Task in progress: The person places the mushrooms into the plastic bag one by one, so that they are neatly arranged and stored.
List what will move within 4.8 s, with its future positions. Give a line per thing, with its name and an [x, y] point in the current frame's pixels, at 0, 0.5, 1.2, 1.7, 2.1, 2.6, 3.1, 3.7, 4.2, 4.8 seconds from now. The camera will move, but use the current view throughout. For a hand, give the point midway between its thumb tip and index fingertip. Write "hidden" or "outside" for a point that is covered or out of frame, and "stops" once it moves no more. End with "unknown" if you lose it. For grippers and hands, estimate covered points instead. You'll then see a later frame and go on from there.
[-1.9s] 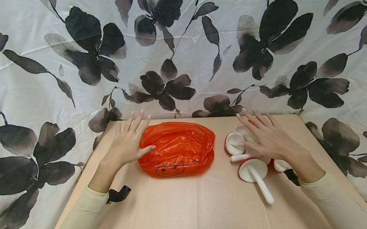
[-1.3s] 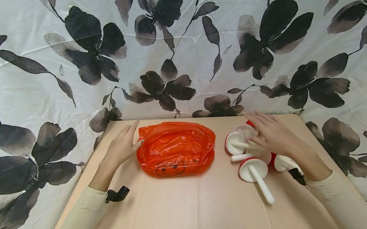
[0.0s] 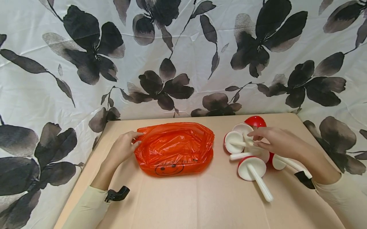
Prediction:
red-capped toy mushroom with white stem: [244, 133] [244, 133] [244, 131] [243, 129] [242, 125] [240, 118] [238, 113] [235, 110] [229, 116] [219, 113]
right hand: [252, 143] [252, 141] [247, 138] [251, 135] [250, 130] [248, 127] [244, 123] [242, 121] [239, 125] [229, 123]

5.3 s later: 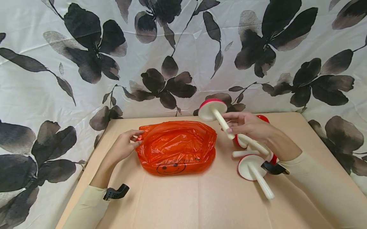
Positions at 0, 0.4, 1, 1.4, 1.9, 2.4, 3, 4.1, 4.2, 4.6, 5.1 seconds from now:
red-capped toy mushroom with white stem: [215, 113] [214, 111] [210, 111] [210, 110] [206, 110] [203, 111] [193, 117] [167, 130] [165, 130] [162, 132] [161, 133]
left hand: [140, 137] [141, 138] [140, 138] [141, 137] [141, 137] [142, 136] [141, 137] [143, 134] [143, 134] [142, 132] [145, 131]
right hand: [223, 123] [219, 124] [213, 122] [211, 119] [209, 119] [204, 118] [192, 123] [166, 136] [165, 136] [162, 138] [160, 140]

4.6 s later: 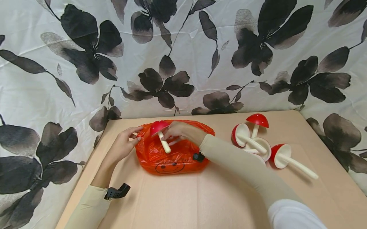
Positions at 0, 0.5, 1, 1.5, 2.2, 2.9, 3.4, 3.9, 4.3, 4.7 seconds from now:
red-capped toy mushroom with white stem: [160, 132] [159, 134] [154, 142] [154, 142] [152, 140] stops
right hand: [160, 138] [158, 141] [155, 143] [156, 147] [150, 148] [155, 147] [160, 144] [168, 145] [177, 138] [186, 133]

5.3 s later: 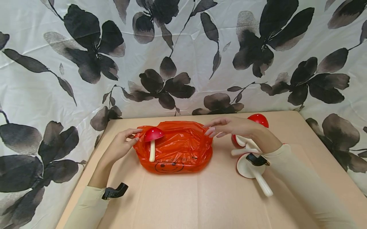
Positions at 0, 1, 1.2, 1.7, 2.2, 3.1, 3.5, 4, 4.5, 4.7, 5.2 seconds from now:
red-capped toy mushroom with white stem: [239, 141] [239, 141] [239, 141] [239, 141] [237, 137] [238, 134] [237, 126] [230, 122] [223, 119] [220, 118] [216, 117]
right hand: [207, 129] [233, 130] [237, 131] [243, 136] [245, 139] [245, 139] [243, 132] [236, 125] [230, 122] [226, 122] [221, 123]

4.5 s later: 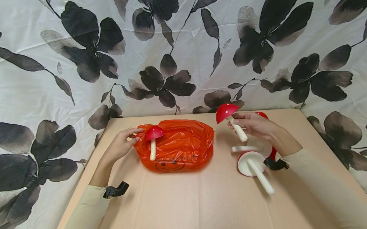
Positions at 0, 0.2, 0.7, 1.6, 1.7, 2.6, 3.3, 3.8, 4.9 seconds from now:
red-capped toy mushroom with white stem: [229, 117] [225, 117] [221, 118] [209, 119] [207, 119] [192, 119] [183, 120] [179, 126] [175, 129]
right hand: [231, 120] [228, 120] [223, 121] [212, 123] [210, 123] [194, 124] [183, 126] [179, 130] [175, 133]

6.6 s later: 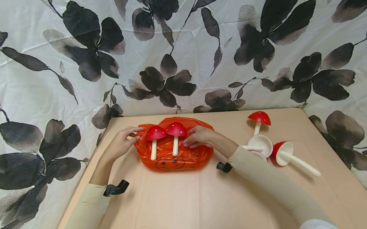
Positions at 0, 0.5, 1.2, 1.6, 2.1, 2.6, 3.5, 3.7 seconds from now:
red-capped toy mushroom with white stem: [258, 158] [258, 158] [258, 158] [258, 158] [258, 158] [258, 158] [258, 158] [252, 166]
right hand: [185, 137] [191, 137] [215, 136] [225, 138] [235, 144] [245, 154] [261, 171] [258, 172]

